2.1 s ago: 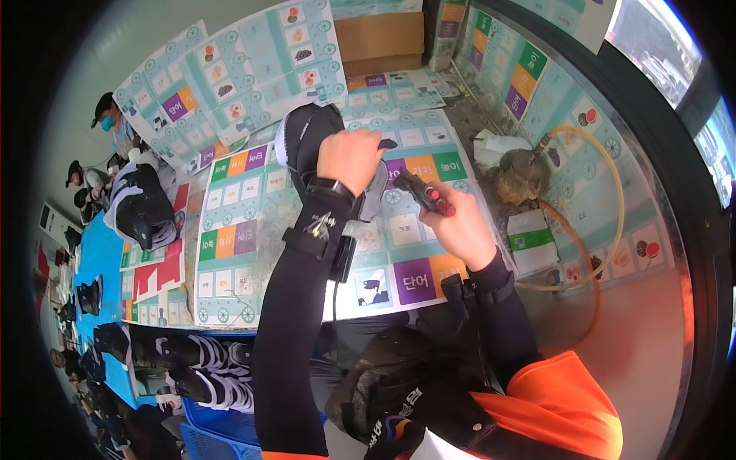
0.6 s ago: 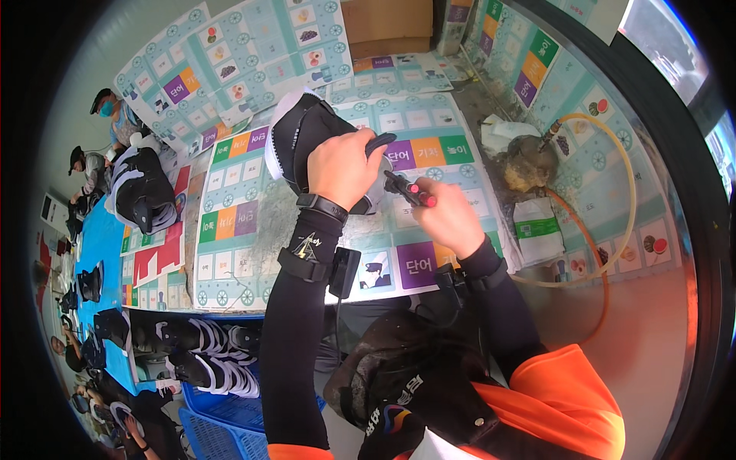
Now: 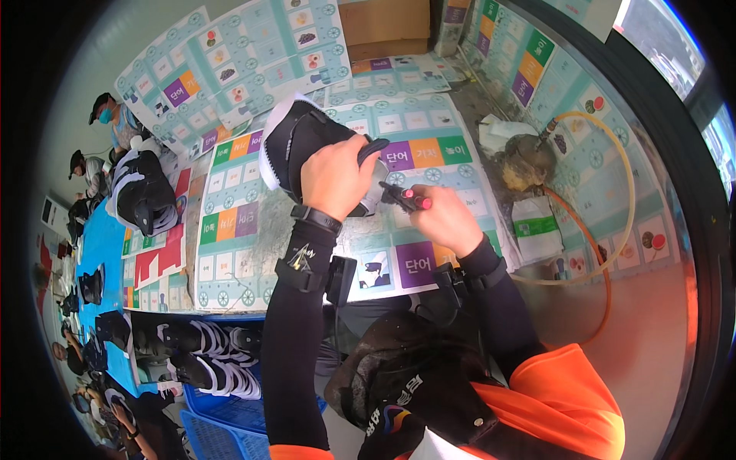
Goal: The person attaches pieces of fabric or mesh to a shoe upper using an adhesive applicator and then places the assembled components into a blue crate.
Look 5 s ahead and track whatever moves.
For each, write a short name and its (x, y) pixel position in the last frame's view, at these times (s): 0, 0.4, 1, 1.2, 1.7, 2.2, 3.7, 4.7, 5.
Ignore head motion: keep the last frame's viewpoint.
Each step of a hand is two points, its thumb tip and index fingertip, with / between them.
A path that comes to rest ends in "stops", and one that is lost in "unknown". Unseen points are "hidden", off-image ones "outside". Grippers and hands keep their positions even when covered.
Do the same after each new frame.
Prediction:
adhesive spray gun with red knobs: (405, 198) (398, 212) (396, 223) (397, 236) (406, 236) (451, 174) (458, 172) (394, 251) (422, 234)
black and lavender shoe upper: (313, 149) (302, 183) (300, 214) (302, 215) (307, 207) (250, 206) (263, 237) (283, 219) (265, 201)
left hand: (377, 154)/(364, 151) (346, 194)/(338, 188) (336, 246)/(328, 232) (335, 248)/(327, 234) (339, 236)/(331, 224) (211, 243)/(210, 248) (238, 225)/(228, 221) (248, 195)/(240, 195) (215, 186)/(214, 175)
right hand: (420, 204)/(413, 203) (415, 215)/(407, 216) (415, 232)/(401, 225) (417, 250)/(408, 242) (423, 254)/(412, 244) (457, 191)/(459, 168) (451, 192)/(454, 181) (399, 267)/(395, 262) (413, 260)/(410, 250)

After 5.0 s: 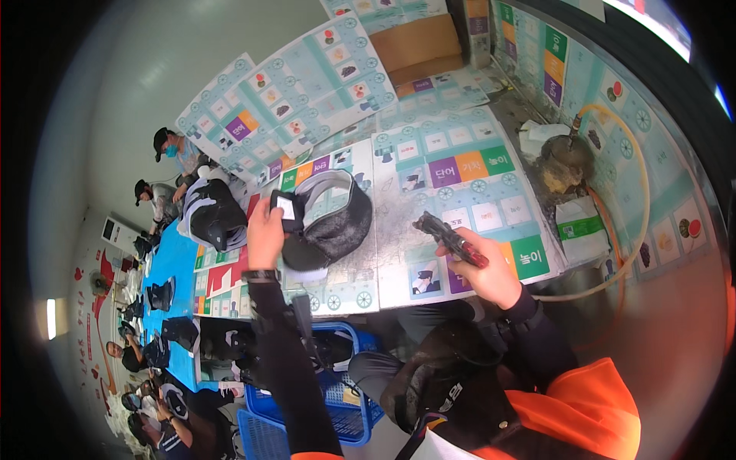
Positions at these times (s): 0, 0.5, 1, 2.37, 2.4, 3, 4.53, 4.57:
adhesive spray gun with red knobs: (451, 240) (445, 272) (442, 276) (480, 193) (484, 181) (496, 198) stops
black and lavender shoe upper: (324, 221) (335, 218) (335, 224) (281, 346) (280, 352) (259, 393) (259, 375) (259, 375)
left hand: (279, 209)/(277, 200) (289, 199)/(293, 186) (297, 197)/(307, 181) (243, 379)/(243, 371) (248, 388)/(248, 381) (245, 405)/(249, 405) (234, 239)/(212, 243) (229, 241)/(213, 245)
right hand: (453, 266)/(449, 257) (455, 285)/(454, 275) (459, 285)/(455, 273) (469, 207)/(465, 175) (463, 216)/(454, 187) (423, 269)/(424, 252) (429, 282)/(421, 277) (427, 283)/(419, 278)

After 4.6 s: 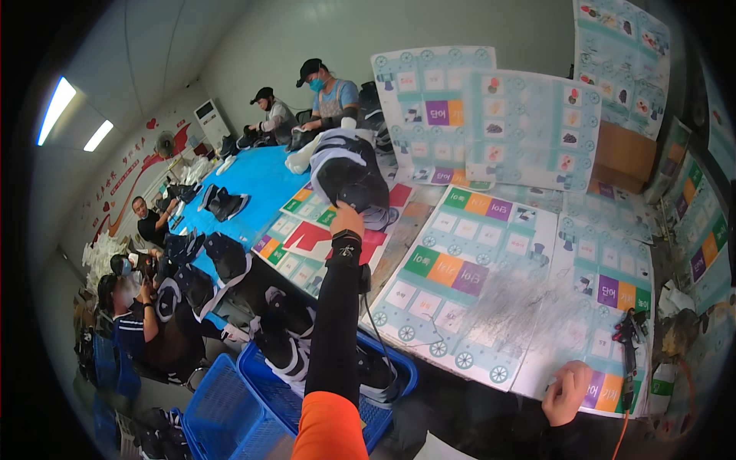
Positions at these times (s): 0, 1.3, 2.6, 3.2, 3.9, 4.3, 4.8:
black and lavender shoe upper: (352, 182) (320, 359) hidden hidden outside (459, 408) (525, 301)
black and lavender shoe upper: (361, 195) (490, 296) hidden hidden (363, 275) stops
left hand: (360, 213)/(339, 204) (273, 350)/(274, 343) (397, 422)/(390, 404) (402, 408)/(398, 396) (371, 426)/(382, 415) (400, 404)/(408, 380) (473, 296)/(460, 273)
right hand: (560, 383)/(561, 377) (527, 335)/(519, 328) (431, 403)/(425, 404) (449, 410)/(440, 409) (443, 429)/(422, 415) (508, 375)/(508, 369) (545, 375)/(533, 380)

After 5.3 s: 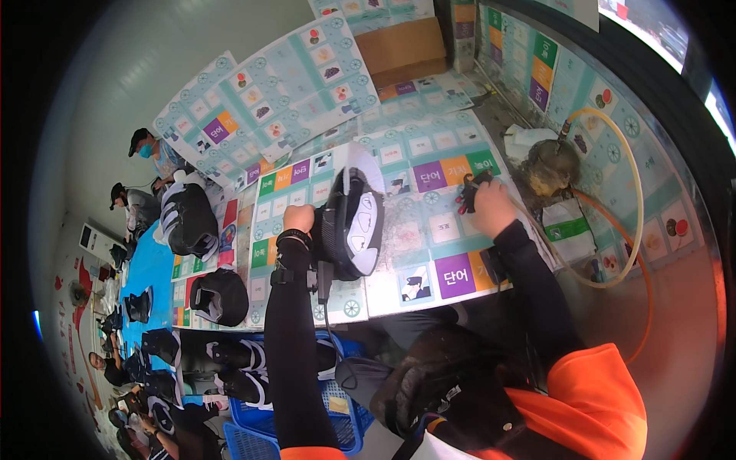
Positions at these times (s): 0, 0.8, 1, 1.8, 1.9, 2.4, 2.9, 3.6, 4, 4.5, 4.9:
adhesive spray gun with red knobs: (474, 192) (418, 213) (410, 222) (400, 244) (400, 249) (415, 222) (406, 217) (405, 222) (405, 228) (386, 221) (394, 221)
black and lavender shoe upper: (351, 214) (354, 214) (353, 215) (353, 219) (351, 220) (351, 223) (347, 196) (349, 209) (350, 212) (328, 225) (342, 229)
left hand: (306, 209)/(307, 213) (315, 209)/(317, 212) (312, 210)/(314, 211) (311, 210)/(306, 209) (310, 211)/(305, 210) (308, 213)/(302, 210) (295, 185)/(296, 186) (308, 195)/(303, 195) (308, 194)/(302, 194) (296, 202)/(298, 196) (300, 208)/(302, 198)
right hand: (478, 210)/(483, 198) (432, 231)/(428, 227) (426, 235)/(423, 233) (420, 248)/(413, 245) (421, 256)/(414, 255) (431, 236)/(429, 236) (420, 236)/(416, 230) (421, 238)/(415, 238) (424, 232)/(421, 233) (414, 228)/(410, 224) (410, 234)/(409, 236)

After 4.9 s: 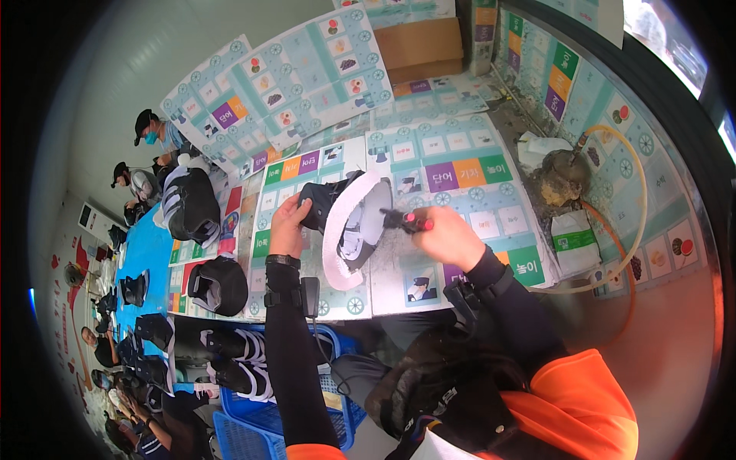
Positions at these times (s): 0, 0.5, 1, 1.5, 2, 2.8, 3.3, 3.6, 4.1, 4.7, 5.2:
adhesive spray gun with red knobs: (405, 221) (404, 232) (410, 229) (395, 231) (401, 231) (414, 246) (477, 213) (468, 215) (433, 217) (443, 221) (451, 209)
black and lavender shoe upper: (348, 224) (345, 232) (343, 246) (350, 236) (351, 237) (354, 236) (356, 237) (339, 222) (367, 217) (358, 216) (358, 173)
left hand: (306, 201)/(309, 191) (302, 204)/(310, 193) (314, 196)/(318, 202) (317, 199)/(321, 202) (317, 199)/(321, 203) (317, 195)/(320, 199) (312, 211)/(299, 206) (361, 176)/(349, 171) (394, 178)/(383, 172) (377, 170)/(369, 167) (402, 176)/(400, 160)
right hand: (421, 235)/(418, 237) (425, 235)/(422, 236) (421, 250)/(416, 243) (415, 239)/(418, 240) (416, 246)/(416, 244) (429, 265)/(428, 258) (484, 238)/(475, 233) (479, 238)/(471, 234) (451, 224)/(447, 223) (463, 230)/(458, 229) (465, 223)/(460, 221)

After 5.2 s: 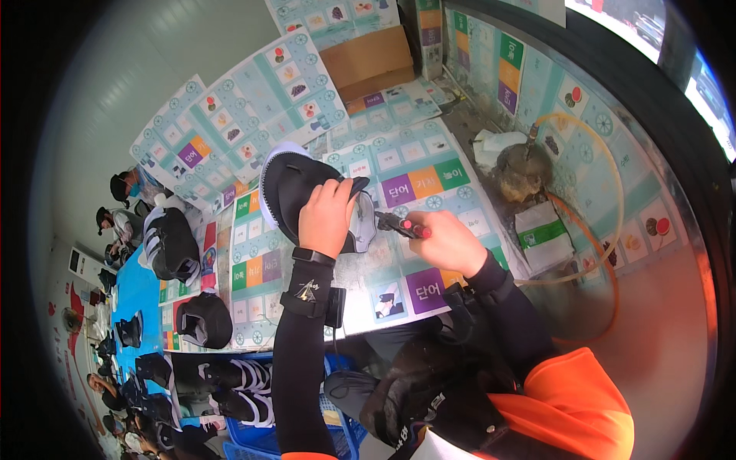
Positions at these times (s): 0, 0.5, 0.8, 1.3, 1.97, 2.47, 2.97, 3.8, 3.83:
adhesive spray gun with red knobs: (401, 225) (395, 233) (386, 238) (407, 236) (391, 238) (414, 231) (454, 228) stops
black and lavender shoe upper: (311, 201) (306, 209) (291, 231) (311, 222) (312, 232) (297, 235) (295, 282) (278, 302) (277, 301)
left hand: (354, 199)/(350, 183) (350, 212)/(343, 199) (316, 224)/(304, 210) (340, 254)/(322, 234) (342, 266)/(329, 246) (276, 263)/(270, 259) (258, 326)/(257, 315) (241, 347)/(244, 336) (240, 346)/(243, 335)
right hand: (419, 237)/(415, 234) (411, 243)/(408, 244) (400, 253)/(399, 246) (420, 250)/(415, 244) (406, 248)/(407, 247) (429, 243)/(427, 236) (338, 270)/(352, 246) (329, 294)/(321, 274) (329, 307)/(319, 284)

